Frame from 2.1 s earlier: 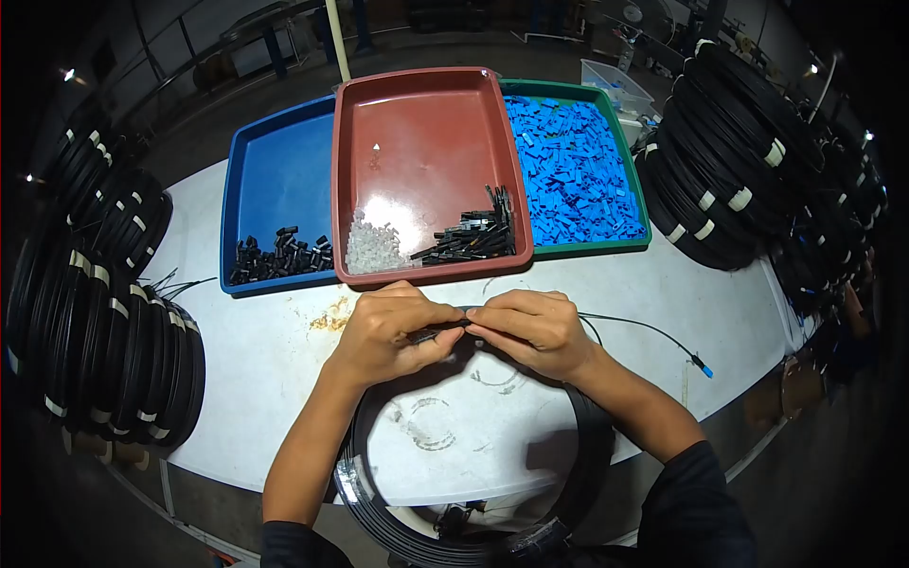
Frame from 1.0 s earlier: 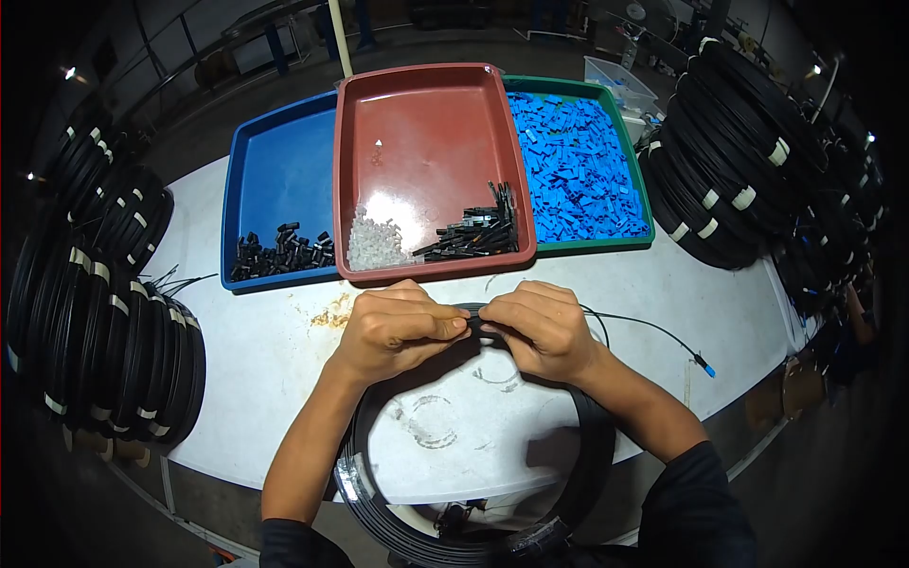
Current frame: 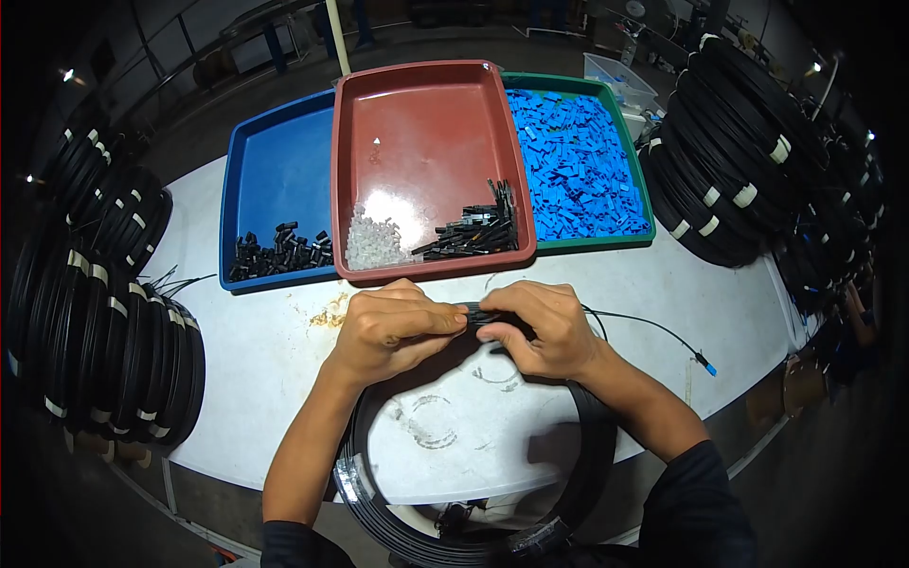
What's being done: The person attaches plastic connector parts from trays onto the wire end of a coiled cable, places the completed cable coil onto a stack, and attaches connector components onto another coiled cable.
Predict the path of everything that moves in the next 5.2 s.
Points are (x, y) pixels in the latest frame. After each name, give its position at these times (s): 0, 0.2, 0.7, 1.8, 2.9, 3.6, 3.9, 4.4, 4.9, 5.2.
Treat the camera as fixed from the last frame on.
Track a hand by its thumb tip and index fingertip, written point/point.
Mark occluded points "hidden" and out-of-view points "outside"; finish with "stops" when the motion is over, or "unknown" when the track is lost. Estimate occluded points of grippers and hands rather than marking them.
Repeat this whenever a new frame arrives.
coiled black cable: (474, 436) (475, 436) (475, 435) (474, 436) (477, 438) (475, 437) (475, 438) (472, 436) (473, 436) (461, 422)
left hand: (454, 337)/(461, 324) (458, 340)/(464, 330) (458, 337)/(464, 328) (460, 338)/(463, 334) (449, 314)/(439, 251) (449, 317)/(413, 299) (450, 319)/(415, 299) (451, 325)/(425, 333) (371, 243)/(380, 235) (367, 244)/(372, 236)
right hand: (482, 326)/(487, 312) (485, 327)/(491, 316) (485, 326)/(489, 312) (482, 335)/(488, 323) (509, 319)/(485, 308) (511, 321)/(468, 314) (508, 319)/(468, 312) (505, 327)/(475, 320) (502, 324)/(476, 316) (507, 320)/(476, 311)

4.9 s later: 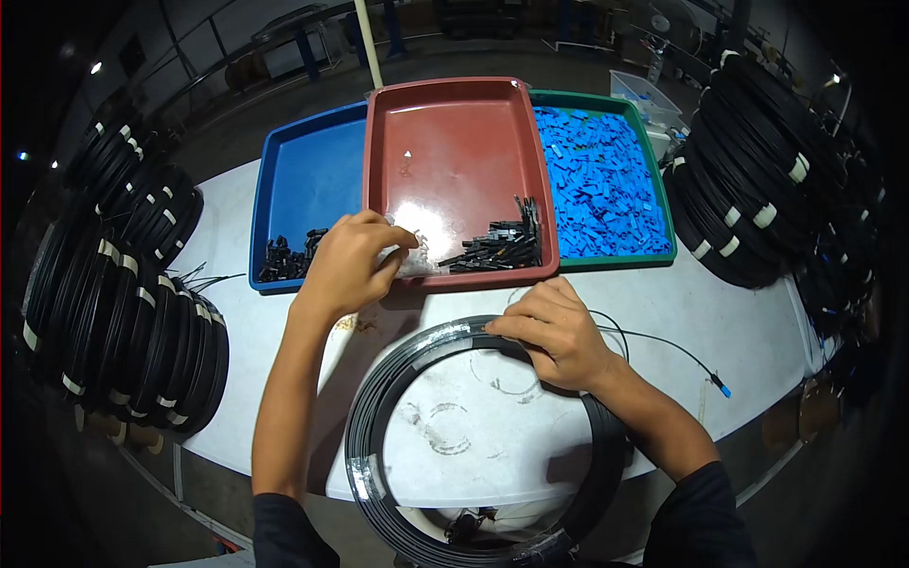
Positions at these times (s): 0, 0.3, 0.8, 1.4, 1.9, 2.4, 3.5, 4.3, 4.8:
coiled black cable: (486, 443) (475, 429) (463, 415) (466, 419) (469, 419) (477, 443) (483, 445) stops
small clear plastic cap: hidden hidden hidden hidden (406, 227) (430, 260) (468, 330) stops
left hand: (399, 253)/(408, 246) (396, 253)/(400, 247) (393, 246)/(396, 237) (396, 246)/(411, 235) (393, 233)/(397, 223) (425, 261)/(417, 257) (457, 337)/(459, 326) (458, 342)/(455, 334) (464, 338)/(466, 313)
right hand: (521, 337)/(496, 328) (526, 333)/(496, 323) (526, 336)/(494, 323) (522, 338)/(493, 326) (527, 340)/(495, 326) (515, 326)/(500, 318) (516, 335)/(498, 323) (519, 345)/(494, 332) (509, 327)/(509, 313)

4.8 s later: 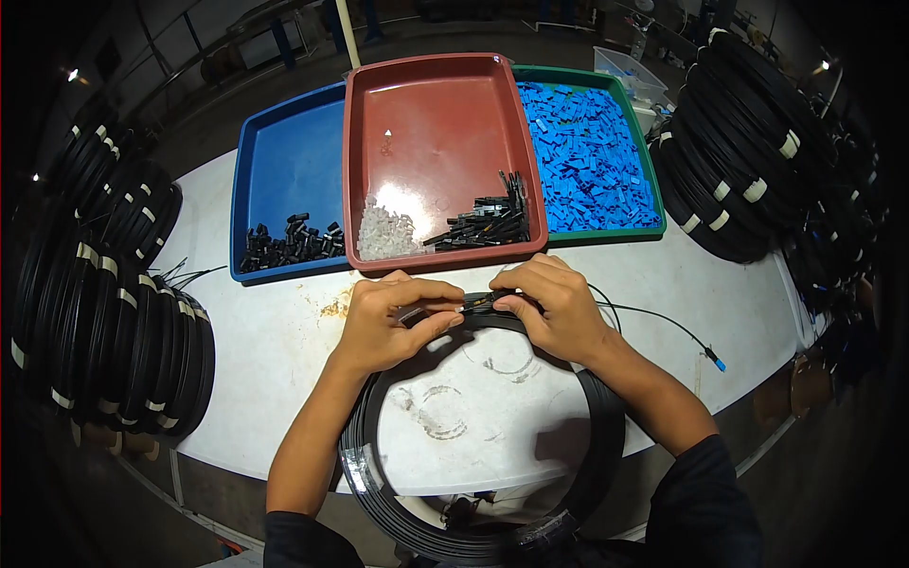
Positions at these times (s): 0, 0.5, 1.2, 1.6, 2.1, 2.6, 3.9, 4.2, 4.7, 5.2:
coiled black cable: (481, 429) (482, 429) (481, 427) (482, 427) (483, 428) (504, 430) (522, 388) (524, 391) (523, 390) (496, 425)
black connector body: (483, 304) (481, 325) (479, 327) (479, 329) (477, 327) (471, 330) (476, 328) (474, 330) (475, 331) (493, 341)
small clear plastic cap: (463, 310) (455, 334) (460, 334) (457, 337) (457, 338) (447, 337) (462, 333) (461, 335) (461, 336) (477, 348)
blue connector housing: hidden hidden hidden hidden hidden hidden hidden hidden (575, 105) (490, 188)
left hand: (455, 317)/(455, 292) (467, 360)/(457, 323) (467, 358)/(455, 331) (462, 358)/(458, 334) (464, 363)/(457, 334) (468, 368)/(457, 310) (550, 139)/(559, 140) (547, 135)/(557, 136) (578, 119)/(581, 107) (499, 206)/(474, 178)
right hand: (501, 304)/(500, 290) (495, 332)/(498, 316) (495, 333)/(499, 321) (495, 335)/(499, 324) (492, 334)/(495, 318) (492, 331)/(485, 315) (497, 335)/(491, 321) stops

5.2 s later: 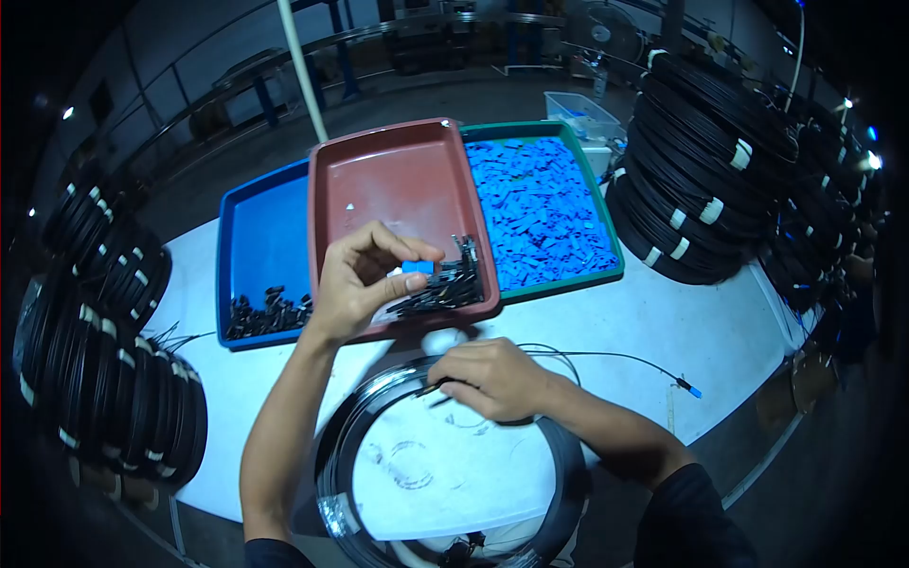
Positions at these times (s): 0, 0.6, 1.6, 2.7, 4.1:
coiled black cable: (452, 474) (432, 478) stops
black connector body: (443, 399) (427, 385) (426, 375) (428, 378) (434, 371)
small clear plastic cap: (429, 406) (410, 389) hidden hidden (419, 376)
blue connector housing: (418, 267) (370, 359) hidden hidden (392, 367)
left hand: (426, 283)/(404, 259) (387, 366)/(368, 350) (405, 376)/(407, 366) (412, 378)/(409, 364) (407, 378)/(367, 371)
right hand: (446, 392)/(439, 382) (443, 388)/(435, 377) (440, 390)/(430, 374) (440, 397)/(428, 375) (444, 373)/(446, 363)

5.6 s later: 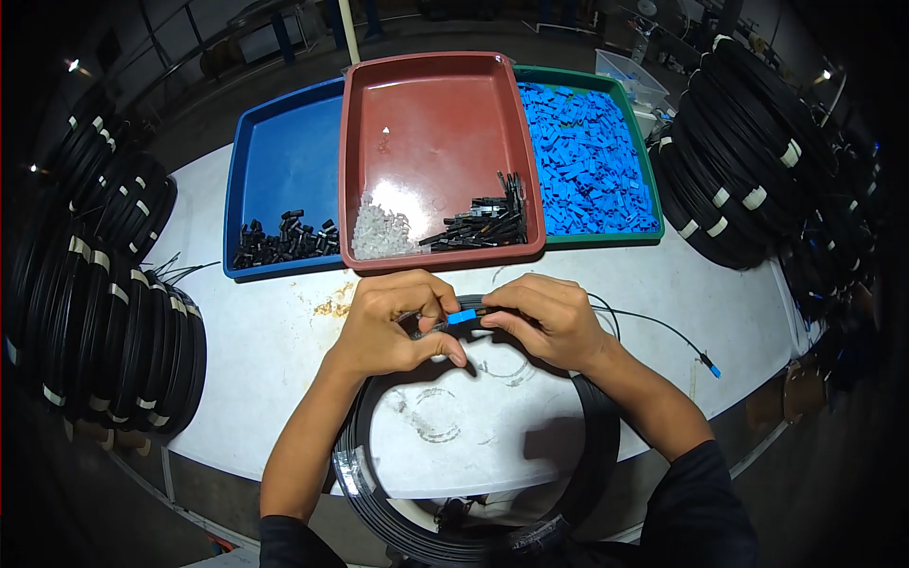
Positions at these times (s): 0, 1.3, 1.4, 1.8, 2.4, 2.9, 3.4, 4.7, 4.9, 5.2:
blue connector housing: (462, 317) (455, 325) (456, 325) (459, 323) (454, 323) (455, 323) (451, 325) (442, 337) (442, 334) (441, 329)
left hand: (466, 347)/(419, 330) (461, 330)/(464, 294) (463, 330)/(467, 293) (469, 327)/(473, 287) (459, 329)/(456, 303) (460, 331)/(450, 313) (456, 331)/(443, 317) (470, 340)/(469, 329) stops
right hand: (486, 326)/(490, 308) (494, 327)/(503, 318) (495, 326)/(504, 318) (492, 325)/(501, 316) (492, 323)/(499, 312) (493, 323)/(498, 314) (494, 323)/(497, 314) (500, 333)/(495, 321) (507, 335)/(498, 326) (505, 327)/(498, 326)

